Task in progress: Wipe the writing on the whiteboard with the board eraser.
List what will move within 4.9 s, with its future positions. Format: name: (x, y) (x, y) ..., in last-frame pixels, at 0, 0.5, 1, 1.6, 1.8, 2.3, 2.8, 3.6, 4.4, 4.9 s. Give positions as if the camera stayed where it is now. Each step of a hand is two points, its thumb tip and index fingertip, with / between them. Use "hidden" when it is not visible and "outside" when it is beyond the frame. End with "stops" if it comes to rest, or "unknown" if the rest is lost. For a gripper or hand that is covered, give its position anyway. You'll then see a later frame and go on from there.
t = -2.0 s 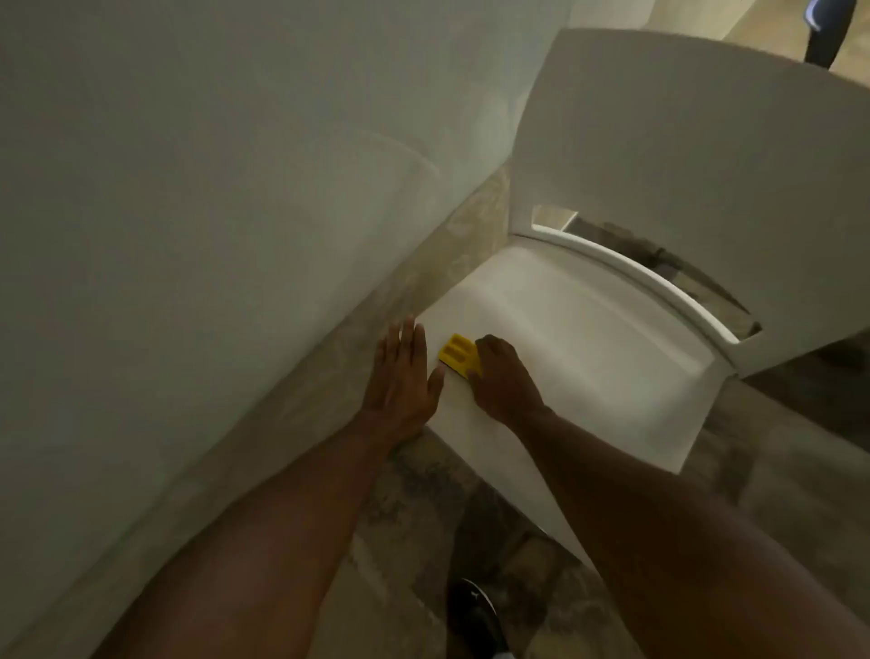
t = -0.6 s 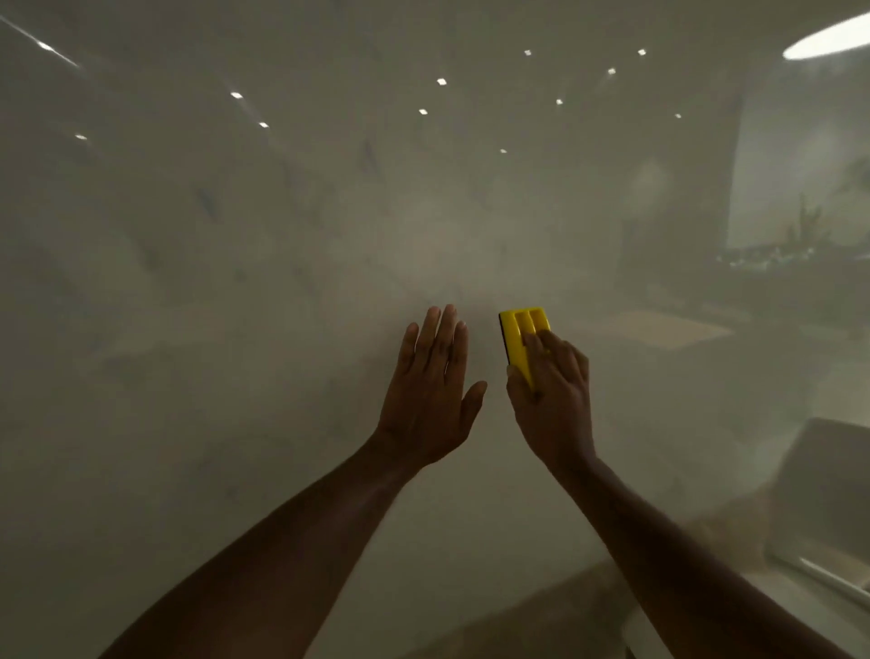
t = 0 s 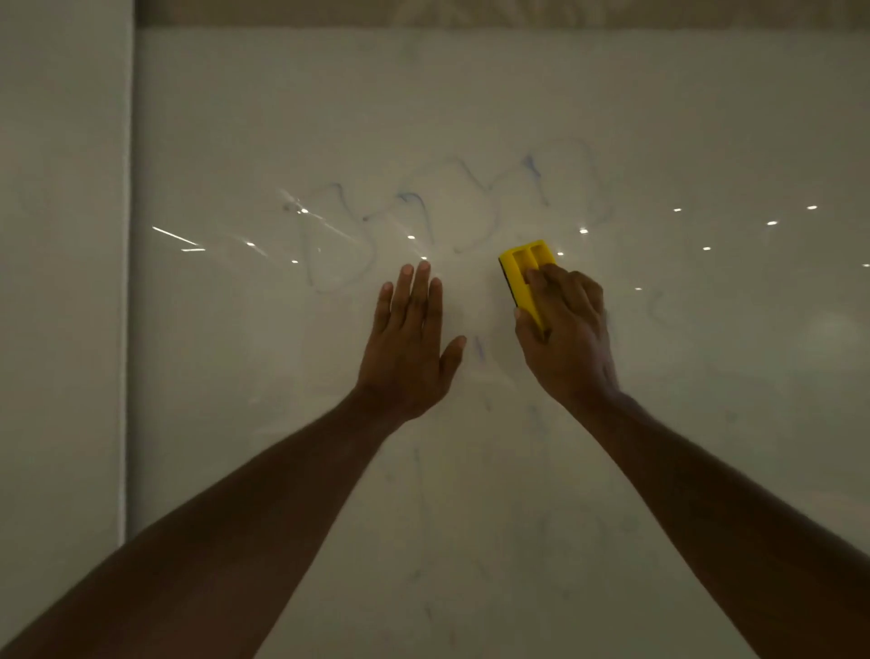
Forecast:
yellow board eraser: (531, 279) (446, 230) (346, 240) (300, 189) (301, 174) (482, 161) (530, 140) (586, 128) (636, 249) (655, 308)
left hand: (458, 335)/(431, 281) (327, 292)/(295, 250) (282, 305)/(264, 269) (272, 309)/(252, 275) (272, 308)/(250, 275) (295, 303)/(279, 268) (370, 268)/(356, 237) (454, 243)/(433, 217) (534, 250)/(514, 215) (529, 259)/(513, 224)
right hand: (525, 315)/(535, 273) (450, 266)/(443, 227) (373, 275)/(334, 238) (313, 224)/(282, 182) (328, 206)/(292, 168) (473, 197)/(474, 146) (514, 172)/(521, 125) (582, 164)/(579, 113) (646, 283)/(628, 239) (664, 339)/(646, 300)

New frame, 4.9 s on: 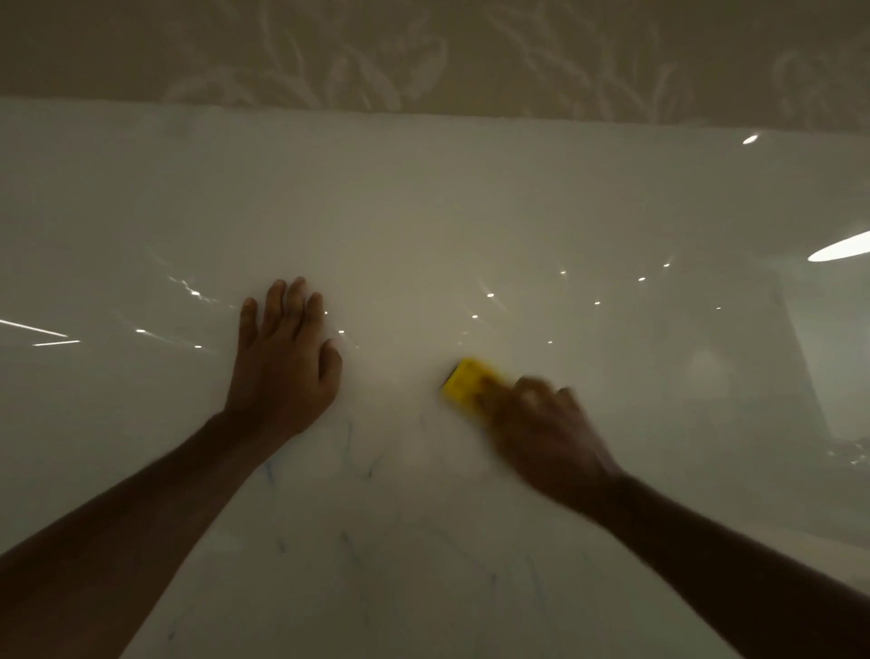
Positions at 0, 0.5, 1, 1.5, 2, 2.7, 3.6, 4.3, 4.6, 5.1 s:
yellow board eraser: (477, 390) (459, 445) (296, 515) (167, 566) (56, 634) outside outside outside (499, 478) (603, 464)
left hand: (326, 346)/(312, 306) (320, 358)/(302, 315) (175, 392)/(157, 345) outside outside outside outside (117, 558)/(112, 488) (196, 531)/(185, 471) (298, 489)/(284, 435)
right hand: (493, 424)/(464, 382) (468, 491)/(447, 440) (321, 550)/(270, 509) (199, 600)/(122, 578) outside/(7, 651) outside outside outside (486, 527)/(502, 467) (592, 506)/(604, 448)

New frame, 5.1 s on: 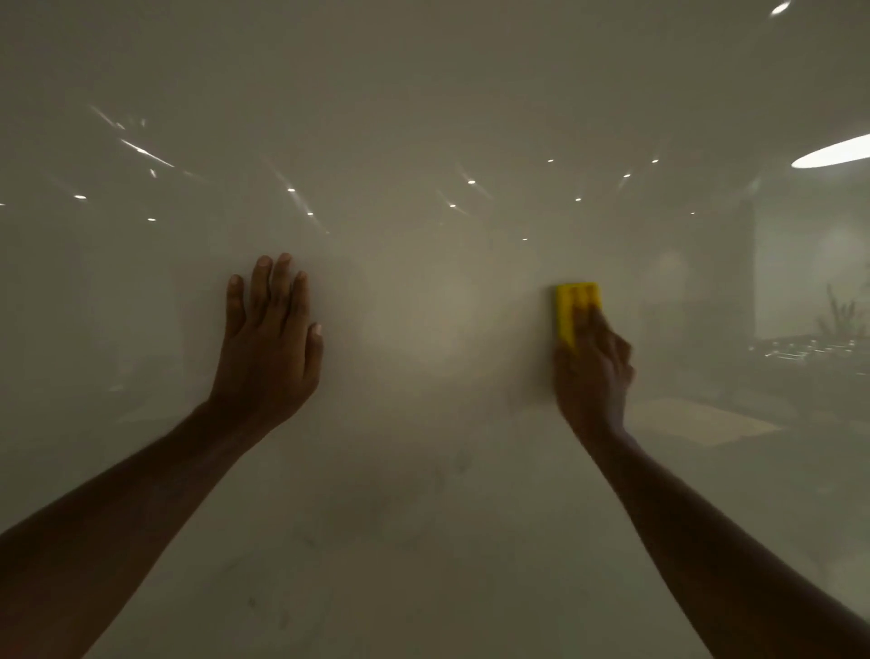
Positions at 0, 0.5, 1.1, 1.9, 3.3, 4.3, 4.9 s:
yellow board eraser: (578, 314) (594, 305) (647, 353) (544, 414) outside (540, 528) (618, 484)
left hand: (311, 319)/(294, 272) (383, 315)/(368, 273) (384, 319)/(372, 274) (270, 384)/(259, 335) (122, 544)/(105, 487) (209, 473)/(197, 417) (339, 405)/(331, 355)
right hand: (563, 347)/(581, 301) (594, 340)/(598, 293) (633, 383)/(652, 345) (516, 444)/(544, 410) outside (510, 551)/(549, 527) (589, 502)/(628, 480)

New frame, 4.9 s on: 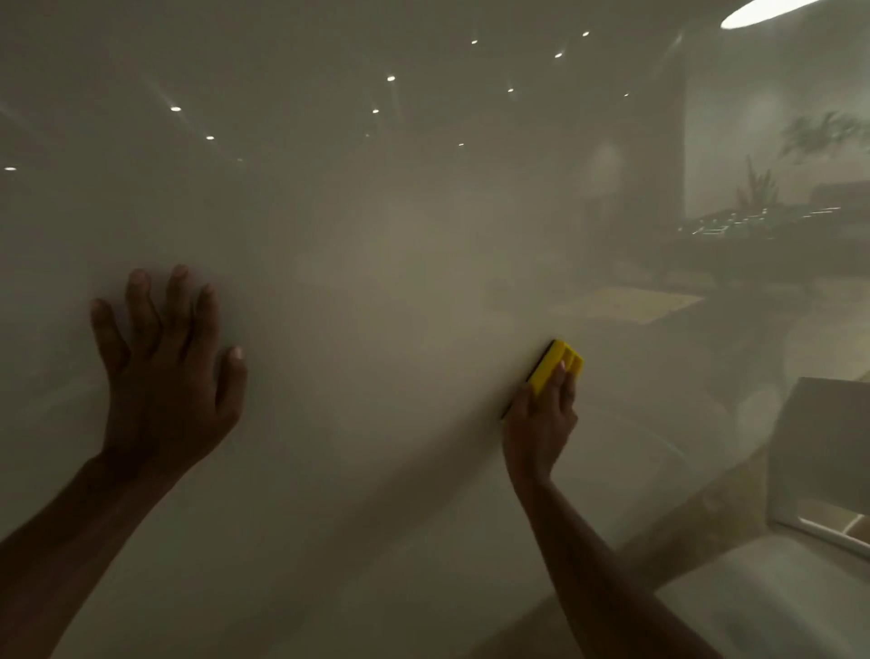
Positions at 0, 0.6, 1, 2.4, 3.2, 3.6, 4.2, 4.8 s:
yellow board eraser: (552, 372) (571, 325) (535, 329) (240, 271) outside outside outside outside
left hand: (226, 342)/(199, 285) (300, 297)/(279, 240) (332, 279)/(315, 220) outside outside outside outside outside
right hand: (526, 394)/(561, 367) (546, 355)/(578, 321) (521, 366)/(537, 328) (280, 327)/(225, 272) (34, 3)/outside outside outside outside

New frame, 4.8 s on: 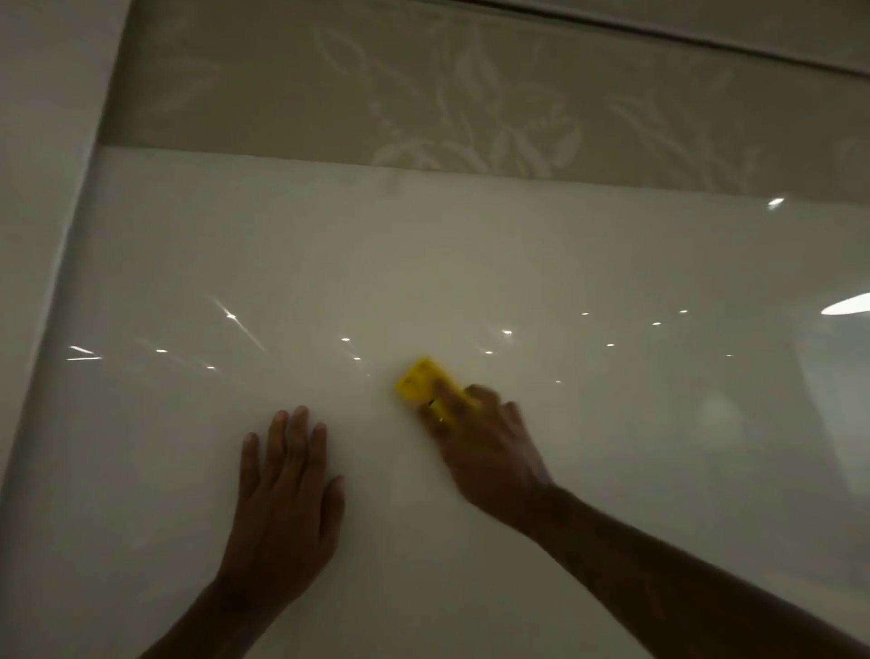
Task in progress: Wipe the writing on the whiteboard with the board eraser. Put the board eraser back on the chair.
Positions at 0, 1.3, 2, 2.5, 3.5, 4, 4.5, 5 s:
yellow board eraser: (435, 391) (780, 428) (840, 482) (681, 398) (707, 604) outside outside outside
left hand: (332, 480)/(312, 431) (496, 461)/(468, 417) (524, 486)/(499, 435) (425, 499)/(402, 448) (431, 600)/(411, 538) (593, 643)/(567, 579) outside outside
right hand: (444, 435)/(415, 387) (767, 463)/(777, 419) (810, 509)/(831, 462) (668, 440)/(667, 383) outside/(708, 605) outside outside outside

